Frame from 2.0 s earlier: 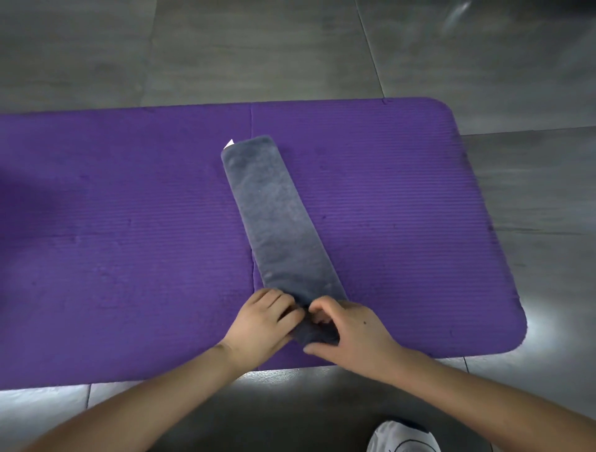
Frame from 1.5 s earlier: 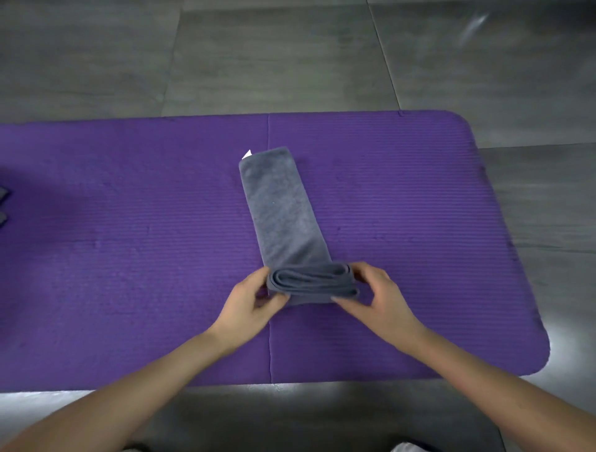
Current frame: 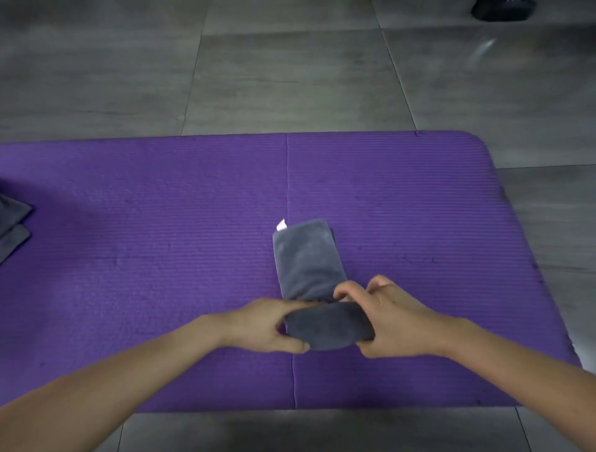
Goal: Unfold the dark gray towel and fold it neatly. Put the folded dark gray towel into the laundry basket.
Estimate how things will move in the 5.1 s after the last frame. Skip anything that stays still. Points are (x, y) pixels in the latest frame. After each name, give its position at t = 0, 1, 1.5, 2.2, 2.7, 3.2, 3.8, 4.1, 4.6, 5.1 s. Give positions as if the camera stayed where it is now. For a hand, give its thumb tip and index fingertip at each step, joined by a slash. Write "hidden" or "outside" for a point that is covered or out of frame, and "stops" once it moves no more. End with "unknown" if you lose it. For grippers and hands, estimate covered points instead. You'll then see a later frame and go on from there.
dark gray towel: (319, 298) (305, 240) (229, 158) hidden hidden hidden outside outside outside outside
left hand: (308, 344)/(325, 303) (290, 213)/(288, 234) (195, 122)/(201, 156) unknown
right hand: (357, 337)/(335, 294) (319, 227)/(323, 246) (266, 143)/(277, 165) unknown

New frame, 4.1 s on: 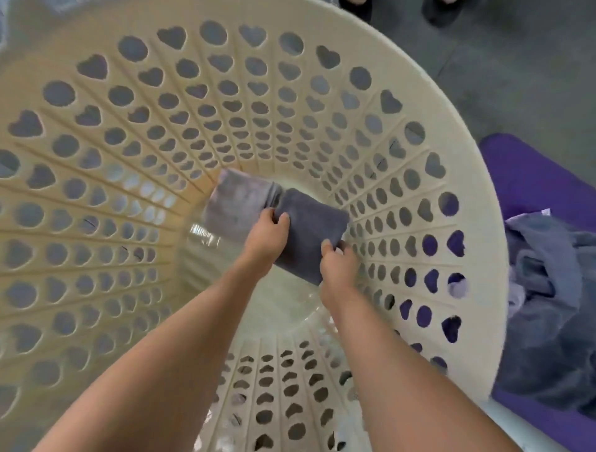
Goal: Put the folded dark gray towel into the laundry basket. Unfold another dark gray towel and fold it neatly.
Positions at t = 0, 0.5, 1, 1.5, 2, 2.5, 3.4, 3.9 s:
dark gray towel: (309, 233) (305, 216) (308, 233) (308, 233) (308, 233) hidden hidden hidden
dark gray towel with white logo: (554, 322) (554, 322) (554, 322) (554, 322) (554, 322) (554, 322) (562, 312) outside
left hand: (285, 213)/(281, 214) (289, 234)/(291, 207) (274, 248)/(294, 201) unknown
right hand: (326, 243)/(325, 240) (322, 227)/(326, 231) (329, 228)/(348, 230) unknown

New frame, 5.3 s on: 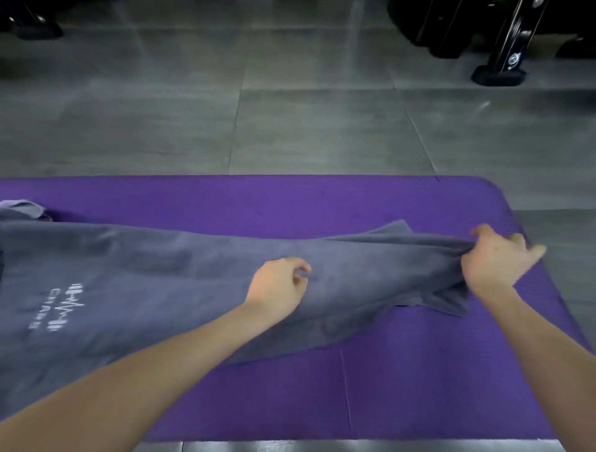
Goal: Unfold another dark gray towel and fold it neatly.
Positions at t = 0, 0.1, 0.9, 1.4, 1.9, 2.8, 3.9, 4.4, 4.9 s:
dark gray towel with white logo: (223, 289) (239, 301) (273, 289) (271, 274) (258, 281) (278, 278) (285, 246) (297, 243) (314, 257)
left hand: (299, 275)/(310, 270) (281, 273)/(289, 266) (260, 253)/(256, 227) (252, 315)/(252, 311) (281, 356)/(283, 338) (247, 332)/(249, 329) (310, 316)/(309, 297) (318, 276)/(316, 276) (262, 282)/(270, 274)
right hand: (482, 256)/(476, 242) (471, 261)/(468, 254) (398, 177)/(408, 179) (374, 308)/(379, 304) (406, 401)/(402, 372) (448, 361)/(441, 362) (453, 311)/(459, 317) (508, 274)/(514, 279) (409, 313)/(410, 301)

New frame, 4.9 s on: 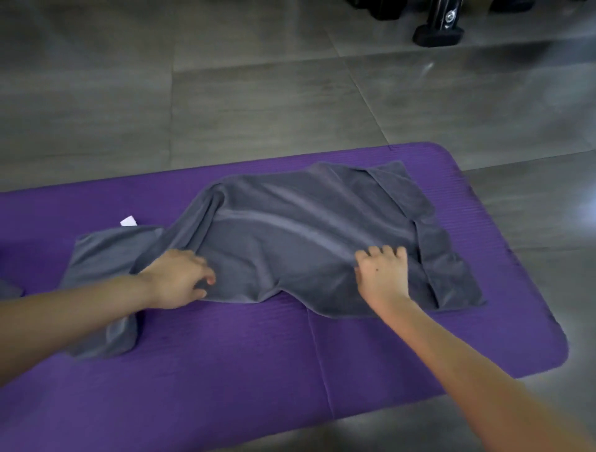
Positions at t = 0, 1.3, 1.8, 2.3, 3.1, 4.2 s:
dark gray towel with white logo: (270, 247) (129, 276) (209, 244) (230, 243) (195, 256) (194, 298)
left hand: (215, 284)/(224, 273) outside outside (34, 304)/(30, 309) outside (106, 320)/(120, 298)
right hand: (369, 287)/(369, 276) (95, 260)/(92, 257) (93, 186)/(96, 176) (204, 327)/(199, 305) (142, 311)/(154, 296) (279, 304)/(279, 300)

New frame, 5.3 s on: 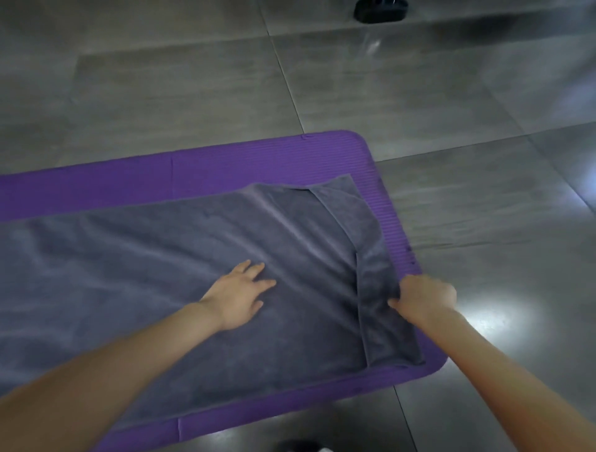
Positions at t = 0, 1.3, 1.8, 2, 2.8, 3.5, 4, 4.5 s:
dark gray towel with white logo: (172, 303) (179, 287) (170, 287) (170, 288) (197, 282) (175, 289) (196, 295) (196, 295)
left hand: (263, 297)/(278, 273) (264, 235)/(257, 209) (305, 266)/(309, 235) (302, 260)/(306, 236) (351, 240)/(356, 224) (338, 261)/(347, 231) (52, 310)/(77, 278) outside
right hand: (390, 292)/(402, 282) (328, 210)/(344, 207) (322, 210)/(328, 205) (334, 227)/(339, 215) (349, 346)/(369, 339) (351, 308)/(363, 285) (170, 282)/(164, 264) (7, 277)/(7, 250)

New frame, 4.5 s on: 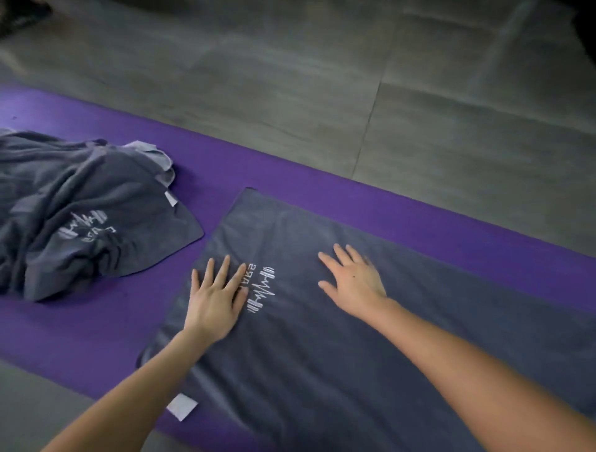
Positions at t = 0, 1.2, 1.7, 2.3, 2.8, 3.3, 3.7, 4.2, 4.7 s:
dark gray towel with white logo: (400, 349) (394, 333) (416, 352) (423, 371) (412, 357) (427, 355) (452, 376) (450, 391) (448, 392)
left hand: (248, 287)/(242, 269) (150, 341)/(145, 346) (259, 321)/(262, 325) (287, 201)/(286, 188) (333, 179)/(328, 176) (552, 223)/(557, 222) outside outside (536, 295)/(525, 277)
right hand: (321, 278)/(322, 249) (246, 367)/(259, 345) (291, 332)/(292, 340) (301, 337)/(311, 350) (378, 363)/(387, 371) outside outside outside outside

